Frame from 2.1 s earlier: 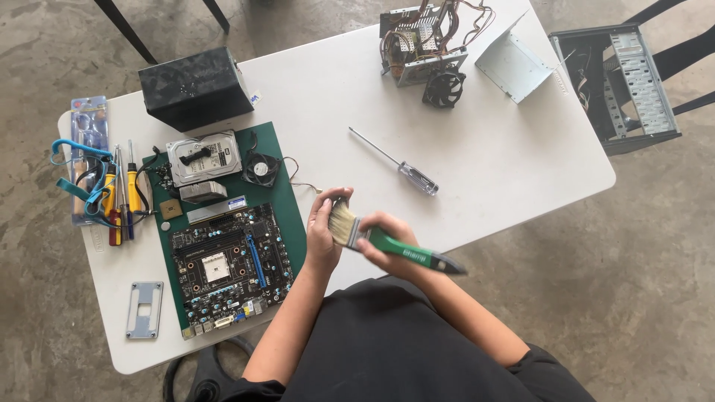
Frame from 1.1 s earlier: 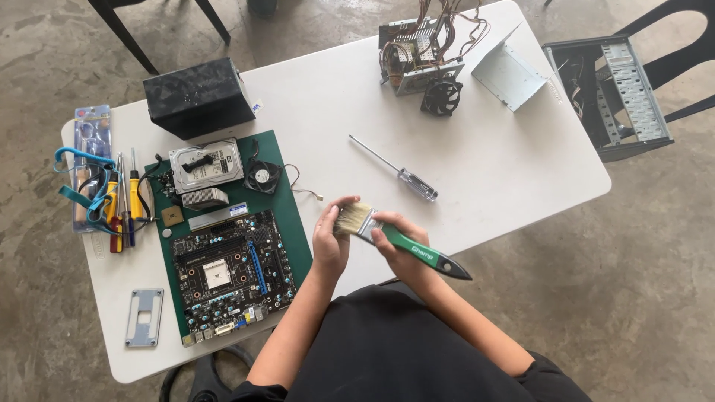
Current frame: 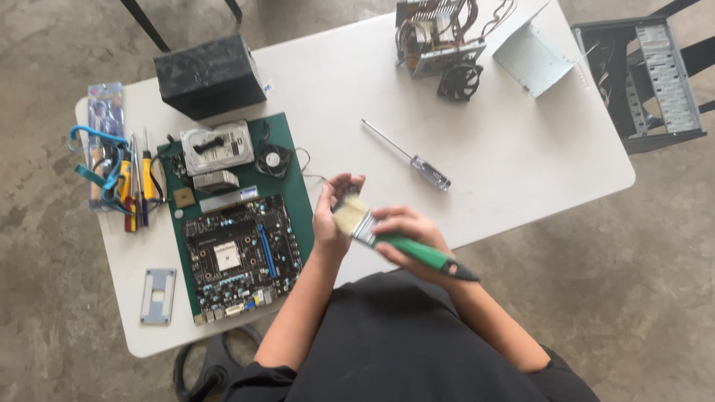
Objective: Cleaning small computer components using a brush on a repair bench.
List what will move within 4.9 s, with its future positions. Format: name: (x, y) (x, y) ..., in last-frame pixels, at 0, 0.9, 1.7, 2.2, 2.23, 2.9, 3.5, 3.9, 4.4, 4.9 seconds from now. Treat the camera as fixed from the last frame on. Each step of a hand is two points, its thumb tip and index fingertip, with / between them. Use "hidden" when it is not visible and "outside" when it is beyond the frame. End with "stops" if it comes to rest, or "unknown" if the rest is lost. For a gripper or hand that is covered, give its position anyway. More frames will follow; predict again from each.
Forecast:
green-handled paintbrush: (402, 242) (399, 246) (385, 236) (354, 249) (352, 249) (401, 221) (369, 232) (364, 238) (401, 229) (380, 226)
small black plastic bracket: (344, 198) (358, 193) hidden hidden hidden (353, 213) (353, 215) (353, 216) (353, 218) (326, 211)
left hand: (327, 186)/(347, 175) (334, 189)/(356, 178) (323, 200)/(338, 191) (308, 201)/(324, 189) (308, 201)/(323, 190) (340, 199)/(353, 190) (316, 202)/(334, 193) (310, 206)/(322, 195) (339, 197)/(353, 188) (313, 192)/(328, 183)
right hand: (374, 246)/(370, 232) (362, 251)/(365, 224) (351, 237)/(365, 228) (321, 248)/(337, 240) (325, 244)/(341, 236) (373, 214)/(392, 210) (332, 234)/(349, 227) (335, 235)/(351, 228) (375, 220)/(388, 215) (354, 218)/(369, 213)

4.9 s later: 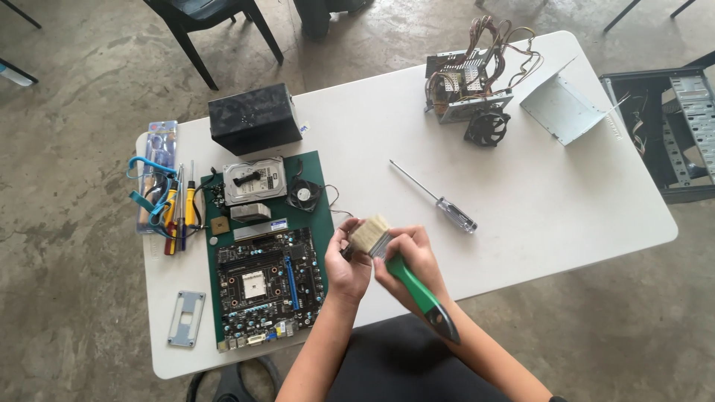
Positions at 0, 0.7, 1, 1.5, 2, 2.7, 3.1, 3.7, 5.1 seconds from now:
green-handled paintbrush: (401, 271) (377, 282) (407, 272) (405, 279) (369, 269) (434, 267) (516, 247) (531, 256) (528, 260)
left hand: (338, 231)/(352, 223) (314, 236)/(328, 227) (345, 234)/(357, 225) (348, 236)/(364, 227) (303, 247)/(318, 241) (366, 231)/(393, 218) (425, 224)/(446, 216) (443, 223)/(463, 217) (447, 238)/(459, 233)
right hand: (376, 261)/(391, 257) (345, 277)/(359, 270) (378, 266)/(395, 261) (376, 273)/(392, 265) (341, 264)/(353, 245) (405, 264)/(398, 243) (493, 244)/(487, 227) (500, 255)/(497, 237) (501, 266)/(493, 252)

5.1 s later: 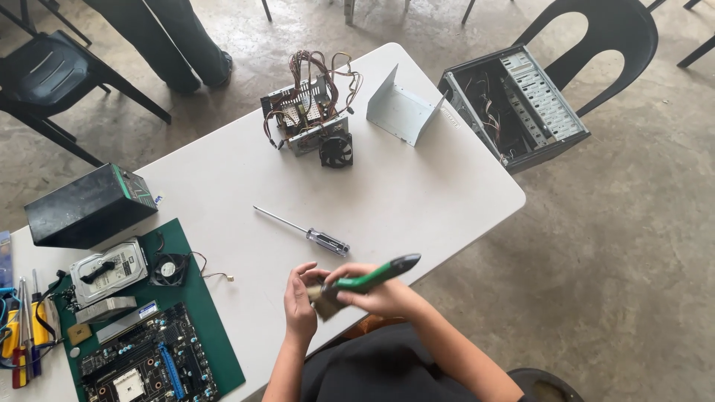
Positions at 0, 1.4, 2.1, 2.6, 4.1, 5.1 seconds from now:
green-handled paintbrush: (362, 281) (341, 266) (356, 263) (346, 268) (359, 269) (364, 256)
small black plastic bracket: hidden (295, 289) (294, 279) (286, 268) hidden (315, 270)
left hand: (297, 278)/(315, 266) (278, 282)/(295, 265) (285, 274)/(288, 264) (268, 264)/(289, 251) (284, 262)/(304, 249) (290, 259)/(312, 249)
right hand: (337, 296)/(327, 284) (329, 273)/(322, 262) (331, 278)/(326, 256) (315, 286)/(326, 259) (320, 285)/(330, 261) (331, 267)/(344, 247)

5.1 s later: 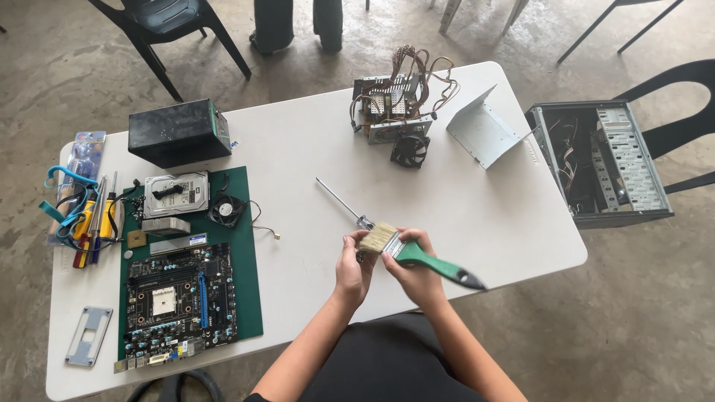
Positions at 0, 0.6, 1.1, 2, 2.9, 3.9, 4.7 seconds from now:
green-handled paintbrush: (418, 256) (451, 255) (470, 258) (413, 273) (294, 295) (285, 283) (291, 293)
small black plastic bracket: (362, 254) (261, 243) (188, 235) hidden hidden hidden hidden
small black plastic bracket: (169, 191) (169, 191) (169, 191) hidden (240, 234) (228, 267) (227, 264)
left hand: (343, 236)/(365, 233) (276, 230)/(266, 231) (190, 243)/(186, 225) (177, 200)/(177, 187) (236, 234)/(259, 221) (203, 254)/(257, 241) (202, 255)/(259, 239)
right hand: (383, 256)/(401, 241) (422, 254)/(439, 234) (447, 250)/(449, 246) (419, 260)/(396, 253) (298, 292)/(288, 282) (288, 281)/(277, 273) (262, 285)/(259, 271)

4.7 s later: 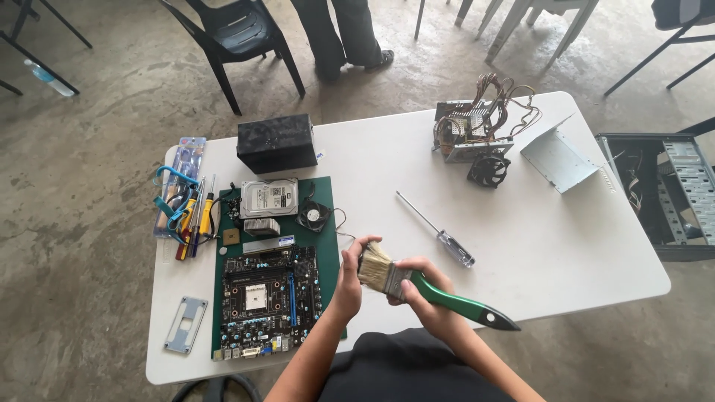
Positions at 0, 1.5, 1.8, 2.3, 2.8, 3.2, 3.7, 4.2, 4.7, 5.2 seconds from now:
green-handled paintbrush: (430, 291) (449, 293) (448, 292) (448, 296) (454, 280) (474, 271) (452, 269) (440, 271) (434, 279) (427, 285)
small black plastic bracket: (363, 261) (385, 255) (385, 254) (383, 253) (388, 250) (371, 251) (379, 254) (367, 257) (366, 258) (366, 251)
left hand: (344, 251)/(381, 241) (367, 257)/(395, 239) (367, 260)/(393, 237) (365, 257)/(393, 236) (368, 260)/(394, 237) (383, 250)/(384, 228) (375, 246)/(386, 227) (366, 250)/(379, 231) stops
right hand: (403, 282)/(396, 269) (421, 285)/(412, 278) (423, 284)/(414, 274) (421, 287)/(412, 277) (431, 271)/(425, 261) (456, 250)/(466, 232) (422, 258)/(428, 243) (408, 267)/(409, 250) (403, 270)/(405, 254) (396, 272)/(398, 255)

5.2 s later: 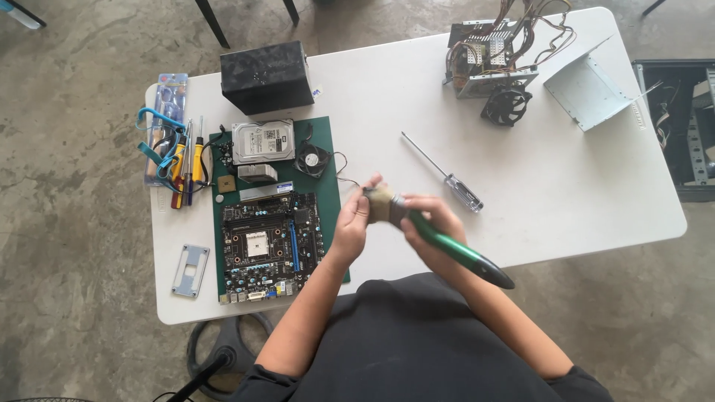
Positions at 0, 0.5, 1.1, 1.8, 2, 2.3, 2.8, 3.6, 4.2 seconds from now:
green-handled paintbrush: (433, 234) (471, 231) (448, 222) (460, 227) (465, 234) (461, 241) (459, 240) (459, 239) (451, 240)
small black plastic bracket: (368, 198) (352, 194) (366, 209) (304, 189) (291, 185) (275, 180) (296, 179) stops
hard disk drive: (263, 142) (263, 142) (263, 142) (263, 142) (263, 142) (263, 142) (272, 137) (312, 139) (392, 222)
left hand: (362, 196)/(376, 176) (340, 183)/(359, 162) (365, 195)/(380, 177) (306, 196)/(309, 181) (295, 192)/(300, 186) (297, 194)/(303, 180) (287, 166)/(281, 110) (271, 138)/(300, 110) (369, 206)/(386, 182)
right hand: (400, 221)/(403, 204) (445, 211)/(454, 197) (415, 209)/(419, 193) (461, 215)/(440, 209) (470, 224)/(449, 221) (465, 227)/(445, 224) (464, 228)/(445, 223) (467, 225)/(449, 228) (455, 228)/(448, 225)

